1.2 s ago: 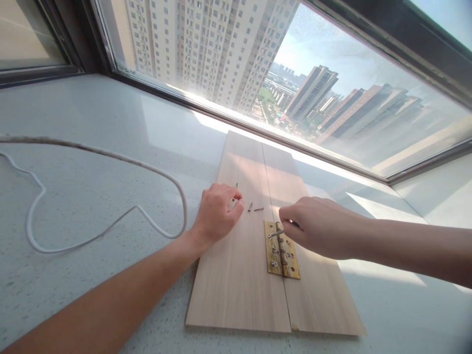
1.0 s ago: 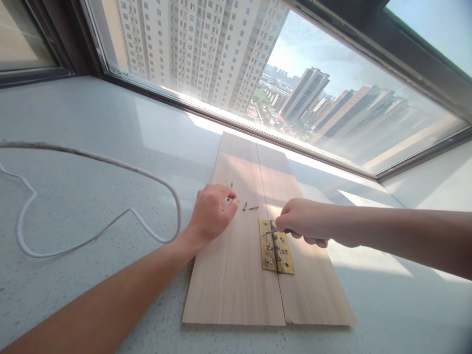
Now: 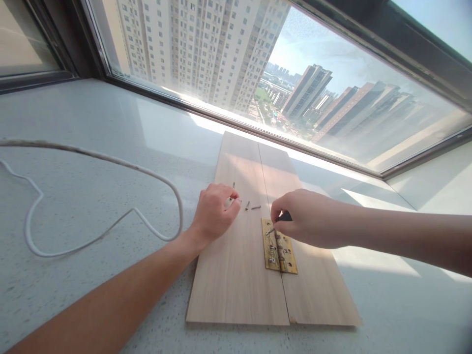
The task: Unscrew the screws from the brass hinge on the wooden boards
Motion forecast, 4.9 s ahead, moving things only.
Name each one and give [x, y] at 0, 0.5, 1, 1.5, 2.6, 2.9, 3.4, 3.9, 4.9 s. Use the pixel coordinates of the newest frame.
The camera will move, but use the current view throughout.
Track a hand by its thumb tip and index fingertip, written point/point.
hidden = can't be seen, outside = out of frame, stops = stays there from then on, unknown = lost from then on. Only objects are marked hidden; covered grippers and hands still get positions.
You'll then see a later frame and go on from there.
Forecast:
black-handled screwdriver: [282, 219] [277, 228] [285, 221] [279, 227] [276, 231] [287, 221] [277, 228] [280, 226] [284, 226]
right hand: [280, 227]/[284, 231] [277, 222]/[296, 229] [279, 225]/[292, 231] [282, 226]/[296, 234] [290, 232]/[299, 239] [282, 223]/[291, 228] [284, 227]/[295, 234] [283, 218]/[300, 228] [288, 230]/[295, 238]

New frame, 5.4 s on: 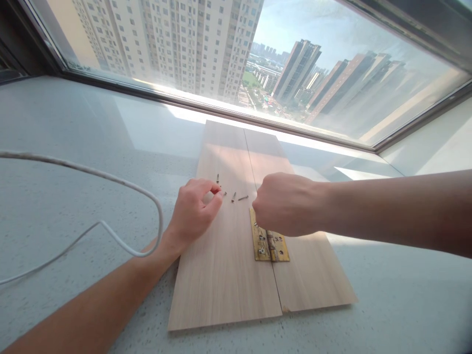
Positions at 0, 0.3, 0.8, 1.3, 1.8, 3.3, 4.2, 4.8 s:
black-handled screwdriver: [269, 215] [268, 215] [259, 223] [268, 210] [268, 217] [262, 219] stops

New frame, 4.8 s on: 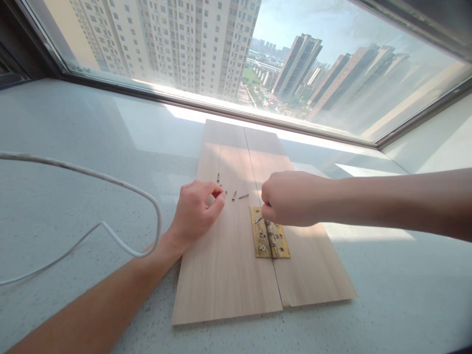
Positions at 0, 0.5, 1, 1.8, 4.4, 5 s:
black-handled screwdriver: [263, 217] [274, 209] [261, 219] [262, 217] [270, 220] hidden
right hand: [271, 209]/[285, 216] [271, 210]/[283, 218] [282, 212]/[293, 216] [282, 211]/[295, 220] [280, 213]/[296, 224] [258, 208]/[259, 202]

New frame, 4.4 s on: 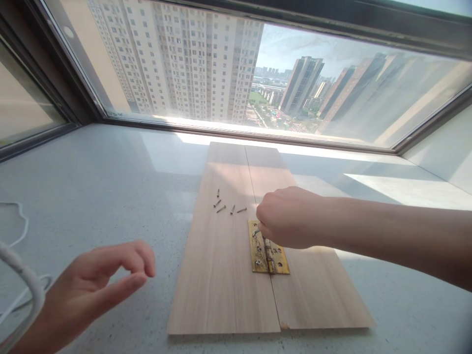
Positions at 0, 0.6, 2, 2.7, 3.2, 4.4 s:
black-handled screwdriver: [260, 231] hidden [266, 214] [265, 219] [262, 219] [270, 217]
right hand: [269, 224]/[284, 234] [244, 219]/[247, 213] [264, 220]/[265, 221] [273, 215]/[268, 226] [275, 217]/[274, 227] [267, 216]/[264, 213]

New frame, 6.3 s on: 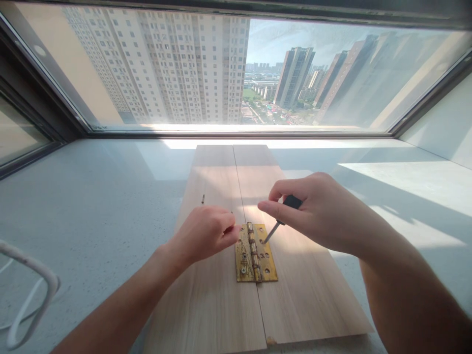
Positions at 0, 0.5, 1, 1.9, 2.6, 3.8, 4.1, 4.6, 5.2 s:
black-handled screwdriver: [285, 212] [252, 235] [250, 249] [245, 282] hidden hidden hidden hidden hidden
small metal screw: [229, 229] [220, 220] [219, 217] [216, 213] stops
brass hinge: [254, 253] [254, 253] [254, 253] [254, 253] [254, 253] [254, 249] [241, 250] [245, 250] [245, 250]
left hand: [234, 225]/[219, 235] [221, 224]/[213, 224] [222, 227]/[218, 225] [249, 296]/[262, 303] [244, 273]/[242, 281] [232, 246]/[227, 263] [215, 241]/[210, 254] [212, 261]/[213, 280] [231, 261]/[224, 266]
right hand: [262, 203]/[281, 218] [235, 230]/[263, 242] [242, 248]/[251, 259] [269, 302]/[274, 229] [309, 242]/[303, 231] [304, 228]/[303, 214] [298, 235]/[297, 222] [296, 238]/[294, 226] [295, 240]/[293, 226]

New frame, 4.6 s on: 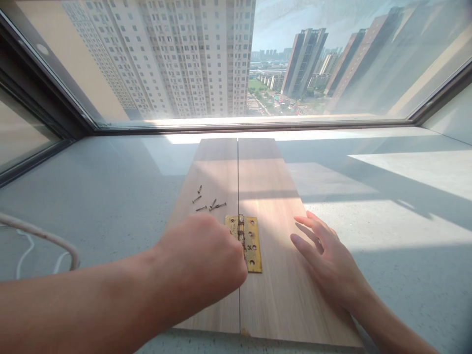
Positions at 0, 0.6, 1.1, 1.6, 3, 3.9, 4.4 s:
left hand: [206, 255]/[208, 273] [227, 254]/[219, 260] [227, 253]/[221, 268] [213, 272]/[228, 262] [260, 235]/[251, 222] [175, 196]/[184, 196] [166, 199]/[180, 198]
right hand: [296, 233]/[296, 220] [295, 236]/[294, 221] [294, 238]/[294, 221] [294, 238]/[294, 221] [284, 252]/[286, 226] [231, 253]/[236, 262] unknown

